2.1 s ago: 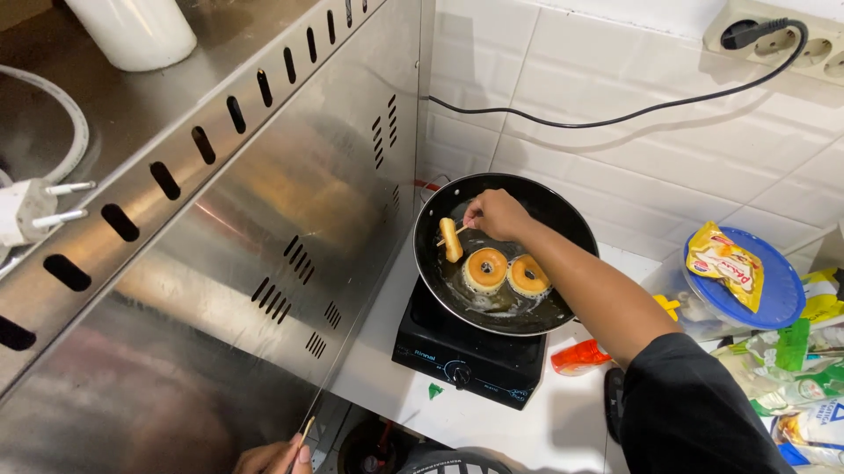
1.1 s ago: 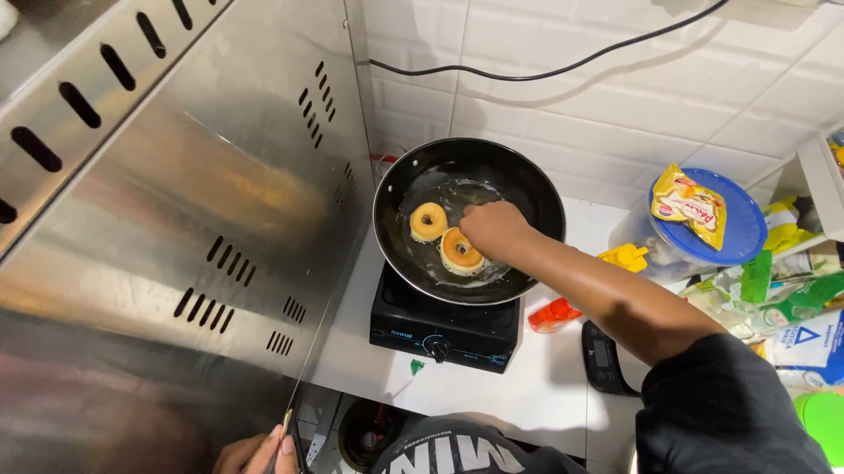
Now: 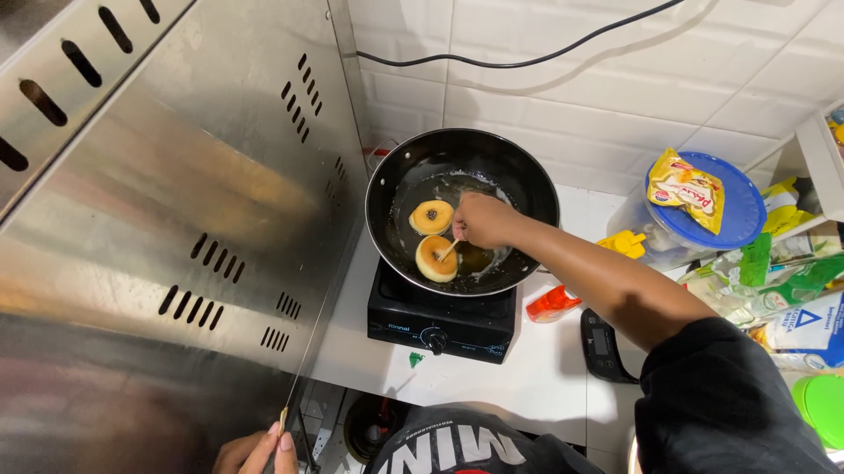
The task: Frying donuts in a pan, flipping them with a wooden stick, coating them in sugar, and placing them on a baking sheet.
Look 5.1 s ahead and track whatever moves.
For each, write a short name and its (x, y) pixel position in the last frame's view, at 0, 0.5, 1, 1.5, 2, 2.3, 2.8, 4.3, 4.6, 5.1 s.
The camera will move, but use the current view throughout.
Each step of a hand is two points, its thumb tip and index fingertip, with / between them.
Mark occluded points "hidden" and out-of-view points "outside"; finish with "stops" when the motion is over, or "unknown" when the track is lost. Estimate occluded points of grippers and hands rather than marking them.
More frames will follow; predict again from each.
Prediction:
wooden stick: (448, 249) (469, 241) (488, 234) (490, 247) (491, 245) (483, 235) (489, 248) (472, 242) (462, 241) (465, 251)
fried ring donut: (437, 257) (444, 235) stops
fried ring donut: hidden (478, 219) (484, 238) (484, 264) (483, 263) (477, 252) (483, 259) (462, 257) (458, 251) (453, 253)
right hand: (465, 233)/(459, 241) (502, 194)/(502, 196) (488, 211)/(497, 220) (492, 231)/(493, 239) (499, 221)/(499, 234) (487, 209)/(494, 212) (484, 234)/(490, 237) (484, 223)/(478, 224) (472, 217)/(477, 227) (467, 232)/(474, 240)

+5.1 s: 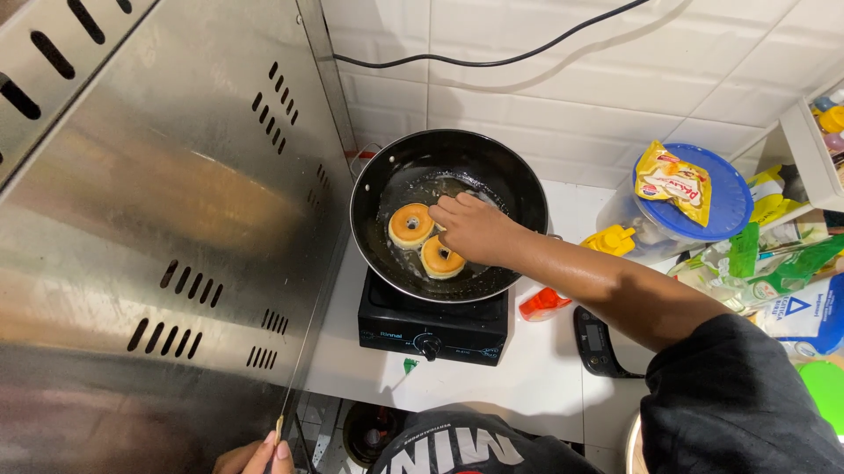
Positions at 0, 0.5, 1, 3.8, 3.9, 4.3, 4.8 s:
wooden stick: (454, 254) (458, 264) (461, 250) hidden hidden (501, 267) (481, 268)
spare wooden sticks: (278, 429) (280, 427) (280, 425) hidden (328, 302) (308, 355) (261, 440)
fried ring donut: (437, 209) (437, 209) (437, 209) (437, 209) (437, 209) (437, 209) (417, 261)
fried ring donut: (442, 257) (451, 281) (443, 270) (715, 447) (727, 438) hidden hidden
right hand: (455, 234)/(462, 242) (462, 247)/(467, 259) (467, 247)/(462, 249) (665, 450)/(662, 455) (716, 451)/(706, 455) (530, 277)/(522, 265) (455, 244)/(457, 256)

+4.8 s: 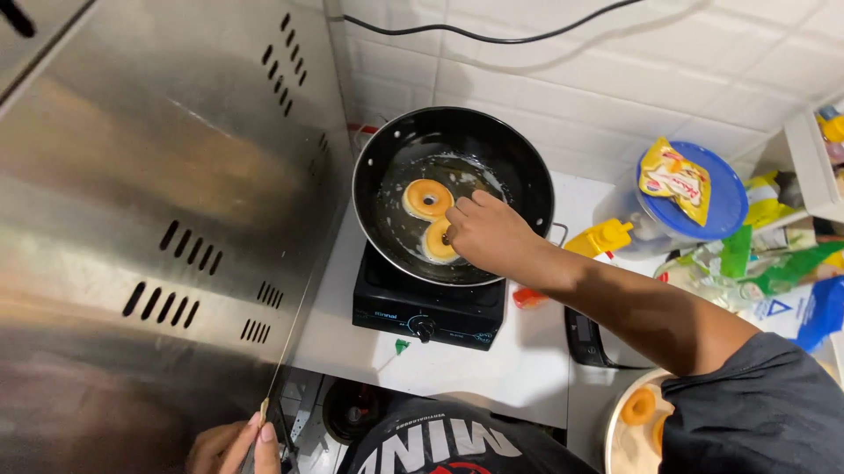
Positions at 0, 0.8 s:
wooden stick: (493, 253) (465, 254)
fried ring donut: (440, 241) (454, 269)

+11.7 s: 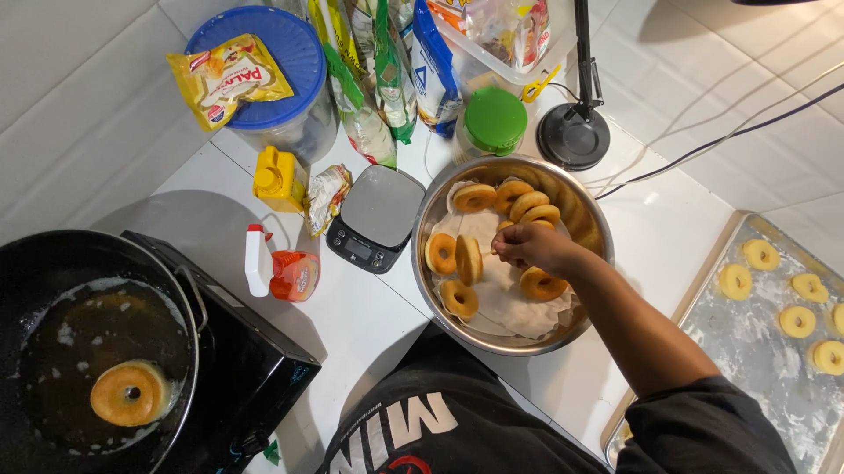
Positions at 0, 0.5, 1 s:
wooden stick: (488, 254) (491, 228) (317, 275)
fried ring donut: (468, 259) (479, 213) hidden
right hand: (496, 247)/(499, 254) (502, 234)/(502, 236) (351, 273)/(342, 273)

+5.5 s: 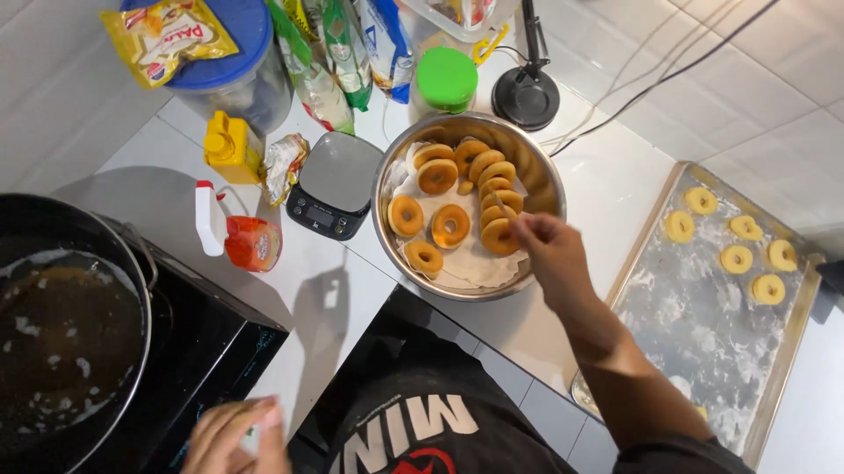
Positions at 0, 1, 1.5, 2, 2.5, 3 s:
wooden stick: (504, 208) (607, 387) (510, 427) (414, 466) (457, 469) outside
spare wooden sticks: (251, 416) (607, 384) (510, 423) (415, 462) (459, 466) outside
raw dough ring: (736, 259) (736, 259) (731, 253) (713, 253) (734, 267) (672, 245)
left hand: (278, 405)/(277, 403) (617, 405)/(616, 407) unknown
right hand: (512, 225)/(507, 229) (692, 417)/(688, 393) (744, 258)/(749, 245) (724, 250)/(728, 243) (732, 266)/(743, 256) (682, 240)/(674, 235)

